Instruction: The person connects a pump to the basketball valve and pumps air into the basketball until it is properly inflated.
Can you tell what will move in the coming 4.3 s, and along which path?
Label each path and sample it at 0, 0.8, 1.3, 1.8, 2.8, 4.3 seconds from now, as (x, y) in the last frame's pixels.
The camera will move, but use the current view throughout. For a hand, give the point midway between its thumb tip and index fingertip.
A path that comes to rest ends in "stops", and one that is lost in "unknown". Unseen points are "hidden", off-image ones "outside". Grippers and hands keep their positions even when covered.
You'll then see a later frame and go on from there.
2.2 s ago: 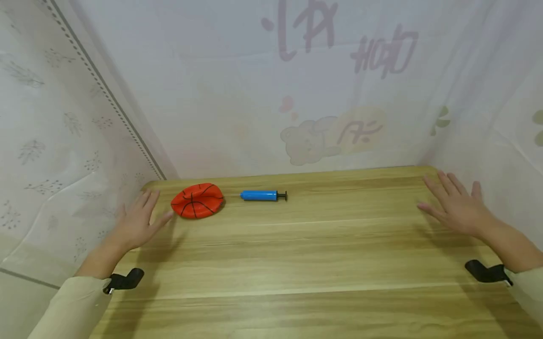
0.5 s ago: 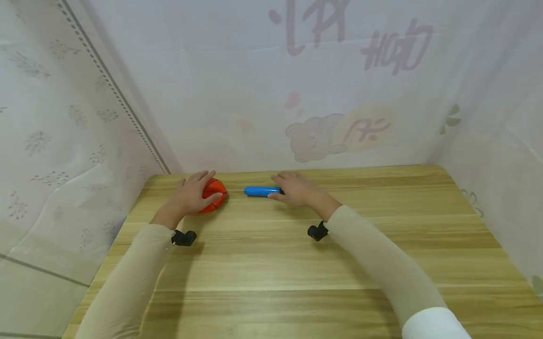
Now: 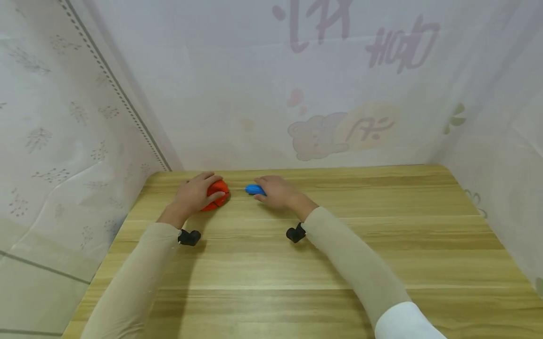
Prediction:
small orange basketball: (208, 194) (204, 194) (204, 195) (200, 199) (225, 198) (251, 208)
blue hand pump with black plunger: (266, 190) (267, 190) (268, 191) (273, 189) (295, 192) (319, 205)
left hand: (215, 187) (216, 189) (217, 190) (211, 189) (236, 191) (267, 203)
right hand: (248, 188) (247, 189) (248, 189) (252, 187) (273, 193) (296, 206)

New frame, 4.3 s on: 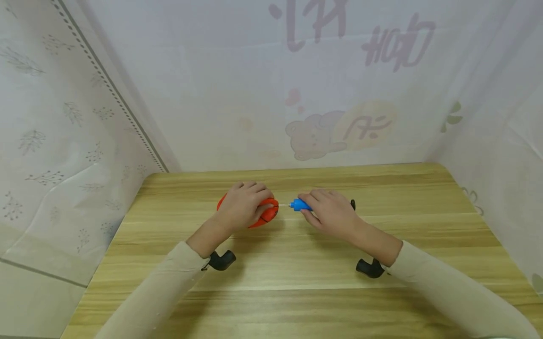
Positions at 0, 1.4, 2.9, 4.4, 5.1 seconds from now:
small orange basketball: (249, 208) (255, 202) (250, 196) (246, 194) (250, 194)
blue hand pump with black plunger: (317, 204) (318, 203) (310, 198) (292, 211) (294, 215)
right hand: (294, 205) (291, 205) (308, 196) (310, 232) (310, 238)

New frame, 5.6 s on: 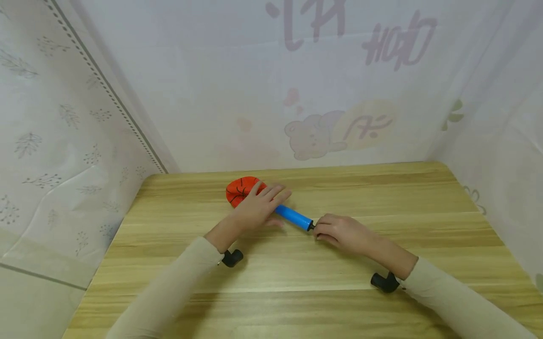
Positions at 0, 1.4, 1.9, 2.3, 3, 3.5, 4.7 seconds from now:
left hand: (281, 210) (296, 219) (294, 219) (294, 219) (292, 216) (290, 215) (286, 215)
right hand: (310, 240) (309, 241) (310, 236) (311, 234) (332, 245) (343, 252) (311, 229)

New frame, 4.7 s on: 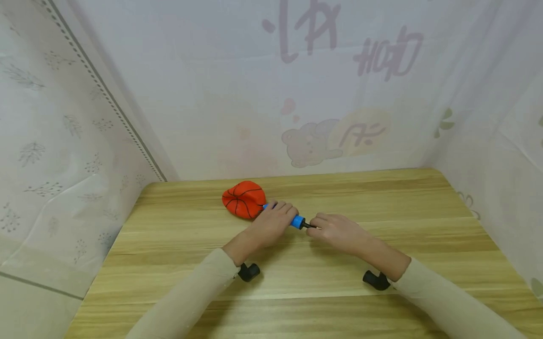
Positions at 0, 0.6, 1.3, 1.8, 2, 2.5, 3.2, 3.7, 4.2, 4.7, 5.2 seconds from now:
right hand: (308, 234) (332, 249) (321, 243) (306, 233) (304, 230) (320, 239) (319, 239) (301, 229) (315, 236) (327, 241) (303, 230)

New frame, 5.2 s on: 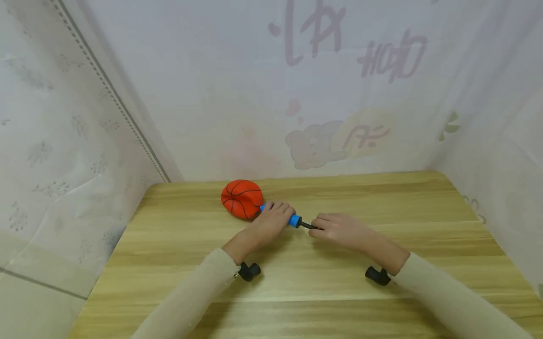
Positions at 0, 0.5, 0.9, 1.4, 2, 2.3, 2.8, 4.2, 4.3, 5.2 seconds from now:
right hand: (307, 232) (304, 232) (324, 242) (320, 240) (300, 228) (299, 229) (327, 238) (302, 228) (306, 229) (311, 231)

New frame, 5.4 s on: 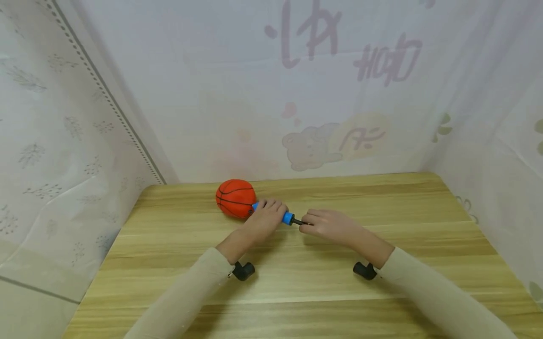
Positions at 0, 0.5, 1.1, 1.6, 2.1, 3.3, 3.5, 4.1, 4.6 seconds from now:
right hand: (299, 229) (301, 234) (322, 242) (301, 234) (298, 236) (292, 232) (293, 233) (322, 242) (304, 236)

